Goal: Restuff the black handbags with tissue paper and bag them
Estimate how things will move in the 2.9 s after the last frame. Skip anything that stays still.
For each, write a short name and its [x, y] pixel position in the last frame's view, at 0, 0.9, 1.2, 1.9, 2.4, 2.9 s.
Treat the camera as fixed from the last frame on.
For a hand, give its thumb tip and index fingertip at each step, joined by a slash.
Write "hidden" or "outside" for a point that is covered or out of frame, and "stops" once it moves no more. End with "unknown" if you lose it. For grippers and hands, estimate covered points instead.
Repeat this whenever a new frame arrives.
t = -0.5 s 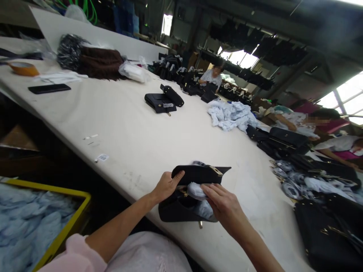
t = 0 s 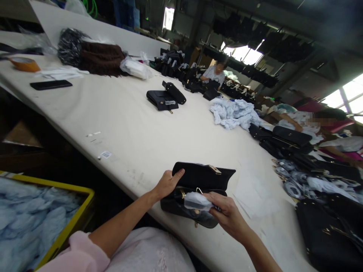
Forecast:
black handbag with gold clasp: [194, 194] [202, 207] [203, 209] [204, 209] [198, 204] [200, 198]
coiled wrapped shoulder strap: [198, 202] [204, 200] [206, 187] hidden hidden hidden
left hand: [184, 170]/[176, 182] [191, 189]/[186, 191] [192, 193]/[186, 192] [191, 192]/[191, 194] [195, 184]/[191, 183] [196, 173]/[191, 175]
right hand: [206, 207]/[197, 200] [207, 190]/[206, 196] [213, 186]/[209, 180] unknown

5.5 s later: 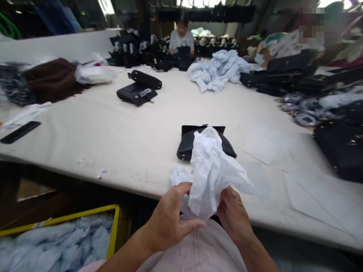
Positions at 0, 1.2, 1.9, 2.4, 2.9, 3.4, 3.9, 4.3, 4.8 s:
large crumpled tissue paper sheet: [211, 174] [226, 190] [226, 180] [228, 194] [220, 168] [237, 177] [236, 188] [230, 198] [230, 199]
left hand: [201, 220]/[196, 190] [224, 219]/[210, 179] [189, 152]/[190, 146] [227, 188]/[222, 167] [232, 206]/[227, 194] [243, 206]/[234, 182] [229, 217]/[235, 204] [228, 253]/[236, 241] [207, 231]/[213, 221]

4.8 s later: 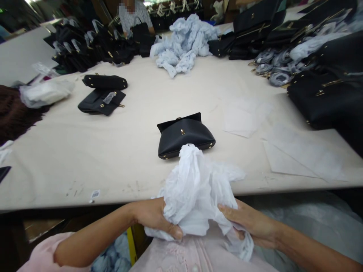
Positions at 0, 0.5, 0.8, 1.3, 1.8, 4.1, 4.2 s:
large crumpled tissue paper sheet: [197, 198] [202, 185] [199, 189] [197, 187] [196, 204] [195, 193] [195, 193]
left hand: [180, 234]/[190, 218] [204, 208]/[204, 198] [200, 205]/[202, 196] [198, 204]/[197, 187] [204, 269]/[211, 252] [174, 175]/[176, 171] [172, 175]/[174, 171]
right hand: [224, 209]/[220, 219] [208, 191]/[203, 180] [211, 193]/[204, 179] [208, 195]/[198, 186] [198, 219]/[202, 235] [202, 190]/[205, 194] [203, 190]/[206, 194]

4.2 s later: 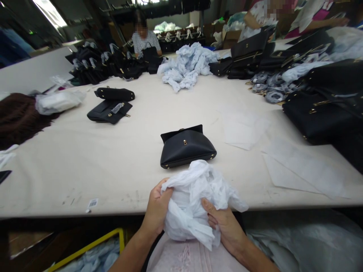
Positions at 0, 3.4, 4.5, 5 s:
black handbag with gold clasp: [187, 147] [187, 147] [187, 154] [192, 161]
large crumpled tissue paper sheet: [197, 202] [271, 144] [248, 163] [212, 159]
small tissue paper wad: hidden [75, 171] [133, 156] [133, 156]
left hand: [176, 183]/[176, 179] [87, 173]/[85, 169] [186, 161]/[186, 152] unknown
right hand: [205, 199]/[208, 204] [258, 150]/[246, 148] [241, 177]/[245, 174] unknown

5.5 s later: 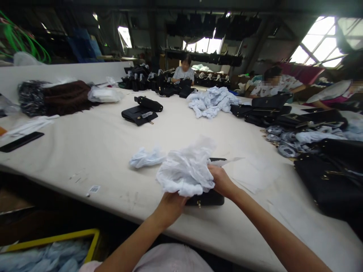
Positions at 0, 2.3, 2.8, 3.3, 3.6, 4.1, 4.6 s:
black handbag with gold clasp: [205, 192] [191, 190] [195, 190] [194, 191] [195, 188] [198, 190] [196, 191]
large crumpled tissue paper sheet: [187, 171] [188, 196] [207, 197] [214, 200] [229, 201] [236, 215] [222, 214]
left hand: [189, 195]/[192, 194] [177, 195]/[179, 198] [201, 207]/[205, 209] [205, 201]/[209, 194] [208, 202]/[223, 194] [206, 208]/[218, 211] [208, 200]/[215, 202]
right hand: [205, 176]/[204, 181] [205, 190]/[201, 188] [218, 199]/[207, 202] [220, 203]/[215, 209] [239, 205]/[236, 191] [224, 209]/[219, 204] [216, 204]/[212, 205]

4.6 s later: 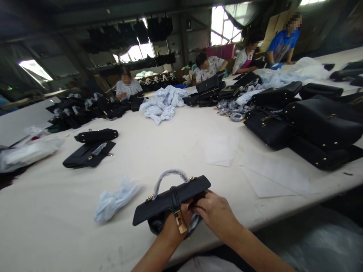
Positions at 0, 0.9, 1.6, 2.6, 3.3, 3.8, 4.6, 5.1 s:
black handbag with gold clasp: [172, 207] [172, 203] [177, 209] [178, 205] [176, 210] [176, 212] [176, 204] [177, 196]
large crumpled tissue paper sheet: [194, 221] [179, 207] [171, 228] [171, 228] [171, 228] [171, 228] [171, 228] hidden
left hand: [189, 206]/[196, 202] [179, 217]/[183, 212] [172, 212]/[177, 202] [168, 197]/[175, 196] [183, 213]/[178, 204] unknown
right hand: [196, 205]/[193, 209] [192, 195]/[183, 185] [182, 177]/[184, 181] [189, 179]/[181, 176] [185, 202]/[179, 181] [193, 204]/[178, 183] [180, 181]/[172, 173] [191, 174]/[170, 174]

